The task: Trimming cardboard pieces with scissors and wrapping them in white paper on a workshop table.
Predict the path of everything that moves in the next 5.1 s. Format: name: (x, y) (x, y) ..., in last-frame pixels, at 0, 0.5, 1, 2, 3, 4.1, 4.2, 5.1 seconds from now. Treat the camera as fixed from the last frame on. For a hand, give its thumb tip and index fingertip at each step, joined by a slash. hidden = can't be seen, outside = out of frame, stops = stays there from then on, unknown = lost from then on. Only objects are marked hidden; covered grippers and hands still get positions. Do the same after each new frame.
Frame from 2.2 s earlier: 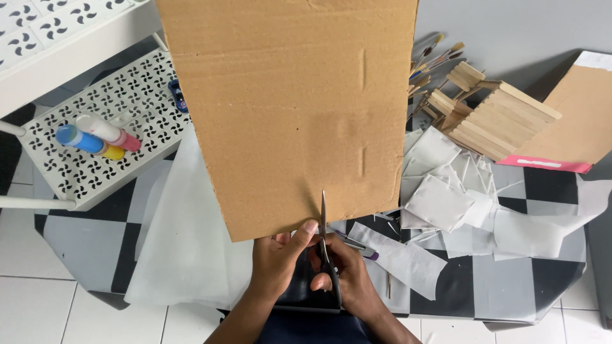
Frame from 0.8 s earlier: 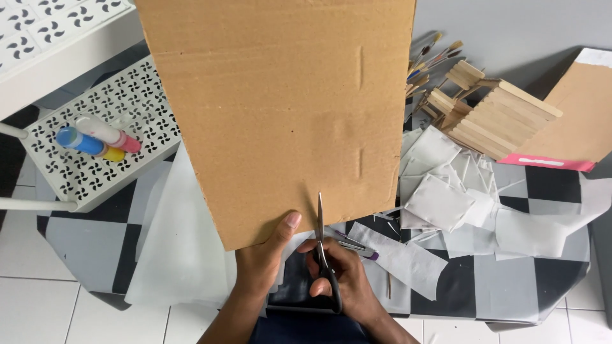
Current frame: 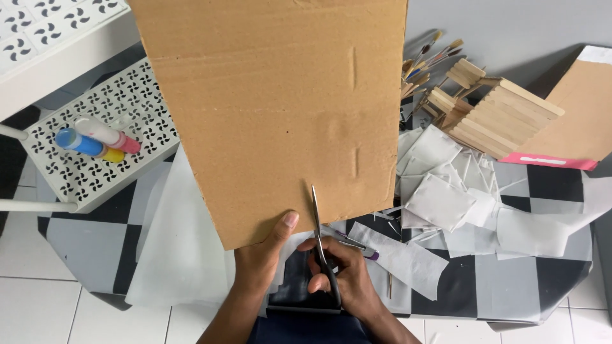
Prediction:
black-handled scissors: (320, 247) (320, 245) (322, 243) (325, 246) (324, 244) (324, 237) stops
right hand: (314, 283)/(302, 253) (306, 280)/(304, 252) (313, 279)/(305, 250) (310, 280)/(308, 254) (309, 277)/(307, 250) (312, 272)/(307, 247) (311, 271)/(307, 246) (308, 263)/(308, 242)

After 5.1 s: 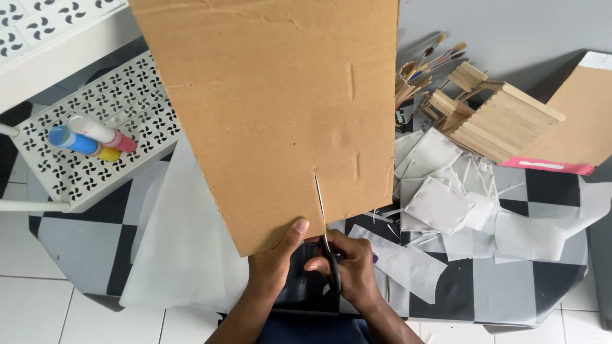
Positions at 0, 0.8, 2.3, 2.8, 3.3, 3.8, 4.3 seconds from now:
large cardboard sheet: (285, 119) (297, 124) (358, 105) (345, 106) (346, 114) (345, 115) (342, 111)
black-handled scissors: (325, 237) (400, 256) (331, 230) (322, 224) (321, 233) (322, 235) (322, 228)
left hand: (302, 221)/(294, 209) (266, 226)/(252, 195) (295, 174)/(294, 152) (285, 172)/(283, 146) (283, 182)/(281, 152) (282, 184)/(280, 154) (282, 179)/(280, 151)
right hand: (309, 268)/(308, 246) (389, 304)/(369, 253) (325, 262)/(308, 226) (314, 250)/(302, 223) (316, 266)/(300, 233) (313, 264)/(302, 237) (309, 256)/(304, 234)

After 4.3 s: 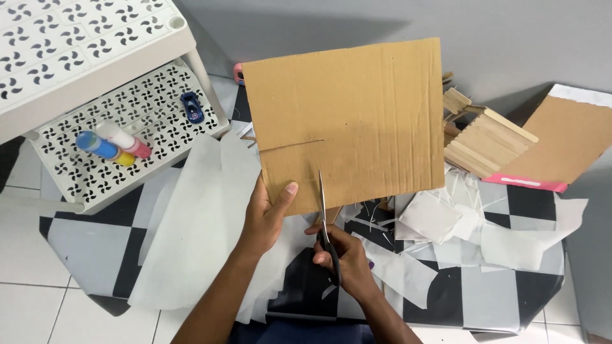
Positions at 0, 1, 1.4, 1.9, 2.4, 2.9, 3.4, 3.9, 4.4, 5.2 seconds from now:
large cardboard sheet: (347, 125) (342, 126) (336, 125) (333, 129) (339, 132) (333, 136) (342, 141) (346, 145) stops
black-handled scissors: (325, 230) (320, 221) (318, 222) (317, 222) (319, 219) (320, 217) (317, 222) (321, 221) stops
left hand: (292, 183)/(289, 159) (289, 183)/(287, 162) (292, 167)/(289, 165) (289, 170)/(288, 170) (294, 175)/(292, 175) (297, 179)/(294, 181) (274, 160)/(279, 170) (280, 166)/(273, 190) (280, 165)/(273, 189) (282, 174)/(277, 196)
right hand: (315, 255)/(308, 237) (307, 244)/(304, 232) (306, 246)/(303, 234) (303, 246)/(301, 234) (306, 242)/(303, 230) (309, 238)/(320, 242) (301, 246)/(318, 248) (310, 246)/(327, 251) (308, 247)/(330, 254) (307, 252)/(338, 258)

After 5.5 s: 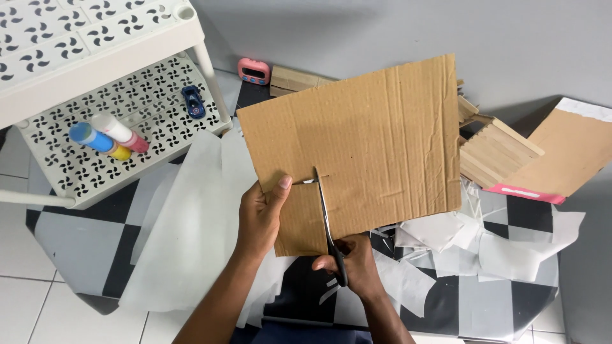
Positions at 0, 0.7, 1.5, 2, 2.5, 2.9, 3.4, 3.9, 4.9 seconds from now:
large cardboard sheet: (356, 151) (368, 167) (376, 172) (367, 166) (308, 150) (290, 181) (290, 181) (290, 181) (293, 176)
black-handled scissors: (328, 231) (329, 246) (330, 248) (330, 270) (384, 288) (395, 297) (394, 257) (381, 231) (339, 196)
small cardboard rectangle: hidden (298, 238) (298, 247) (296, 246) (281, 239) (264, 267) (236, 276) (252, 222) (265, 219)
left hand: (287, 178)/(276, 204) (288, 191)/(269, 218) (291, 201)/(267, 227) (284, 197)/(267, 224) (253, 200)/(262, 199) (254, 229)/(255, 222) (224, 260)/(224, 233) (244, 214)/(237, 198) (261, 222)/(261, 206)
right hand: (311, 262)/(344, 264) (325, 285)/(319, 257) (323, 286)/(328, 233) (335, 311)/(309, 295) (380, 336)/(355, 266) (385, 343)/(384, 265) (373, 293)/(387, 231) (376, 259)/(388, 221) (327, 210)/(350, 195)

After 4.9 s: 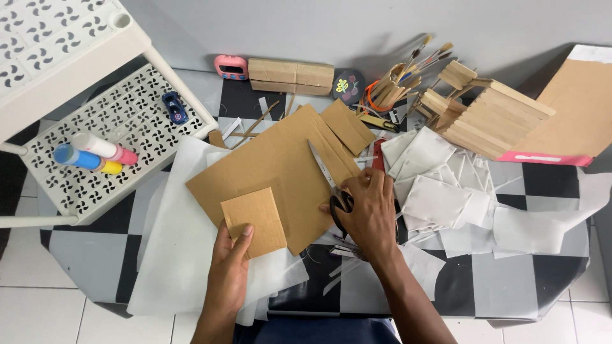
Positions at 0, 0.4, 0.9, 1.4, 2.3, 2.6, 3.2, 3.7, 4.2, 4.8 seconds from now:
large cardboard sheet: (285, 174) (273, 170) (433, 159) (463, 173) (307, 195) (311, 186) (275, 181) stops
black-handled scissors: (334, 189) (345, 180) (492, 214) (517, 241) (366, 207) (333, 206) (314, 207) (293, 209) stops
small cardboard rectangle: (254, 224) (257, 223) (274, 273) (274, 254) (272, 274) (271, 282) (291, 232) (272, 224) (342, 214) (317, 242)
large white paper sheet: (179, 239) (179, 239) (179, 239) (179, 239) (91, 195) (201, 202) (234, 216) (224, 220) (216, 226) (216, 226)
left hand: (248, 227)/(250, 210) (252, 232)/(249, 209) (270, 269)/(257, 276) (270, 251)/(269, 251) (92, 329)/(84, 332) (252, 278)/(254, 262) (282, 223)/(287, 205) (256, 224)/(268, 213) (305, 244)/(292, 208) (316, 279)/(304, 229)
right hand: (322, 205)/(344, 188) (333, 206)/(348, 184) (457, 225)/(494, 222) (480, 241)/(517, 241) (363, 224)/(381, 203) (347, 219)/(346, 196) (362, 222)/(342, 200) (357, 204)/(378, 174) (352, 227)/(372, 197) (327, 248)/(338, 234)

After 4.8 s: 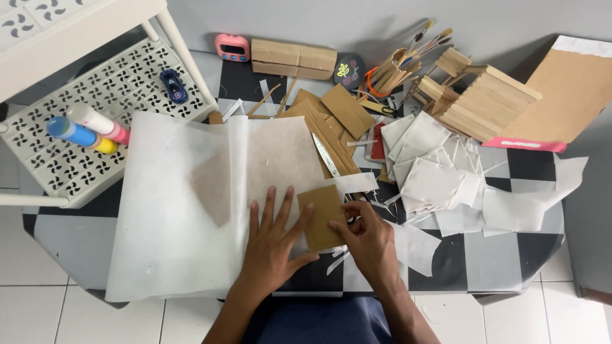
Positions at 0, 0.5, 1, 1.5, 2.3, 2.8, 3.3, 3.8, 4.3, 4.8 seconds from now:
small cardboard rectangle: (322, 219) (320, 220) (319, 219) (329, 210) (327, 244) (328, 245) (329, 229) (327, 219) (321, 214) (324, 214)
large white paper sheet: (220, 205) (220, 205) (220, 205) (227, 201) (233, 208) (232, 210) (231, 204) (228, 202) stops
left hand: (321, 255)/(312, 204) (322, 252)/(309, 207) (322, 256)/(308, 213) (309, 260)/(333, 217) (318, 252)/(323, 240) (320, 253)/(299, 285) (317, 248)/(316, 231) (315, 235)/(311, 221) (310, 229)/(304, 213) (310, 228)/(307, 216)
right hand: (333, 224)/(343, 210) (348, 231)/(359, 227) (335, 230)/(342, 215) (348, 227)/(358, 216) (355, 238)/(365, 204) (357, 245)/(377, 206) (346, 227)/(361, 194) (371, 203)/(397, 174) (348, 206)/(376, 169) (344, 206)/(346, 204)

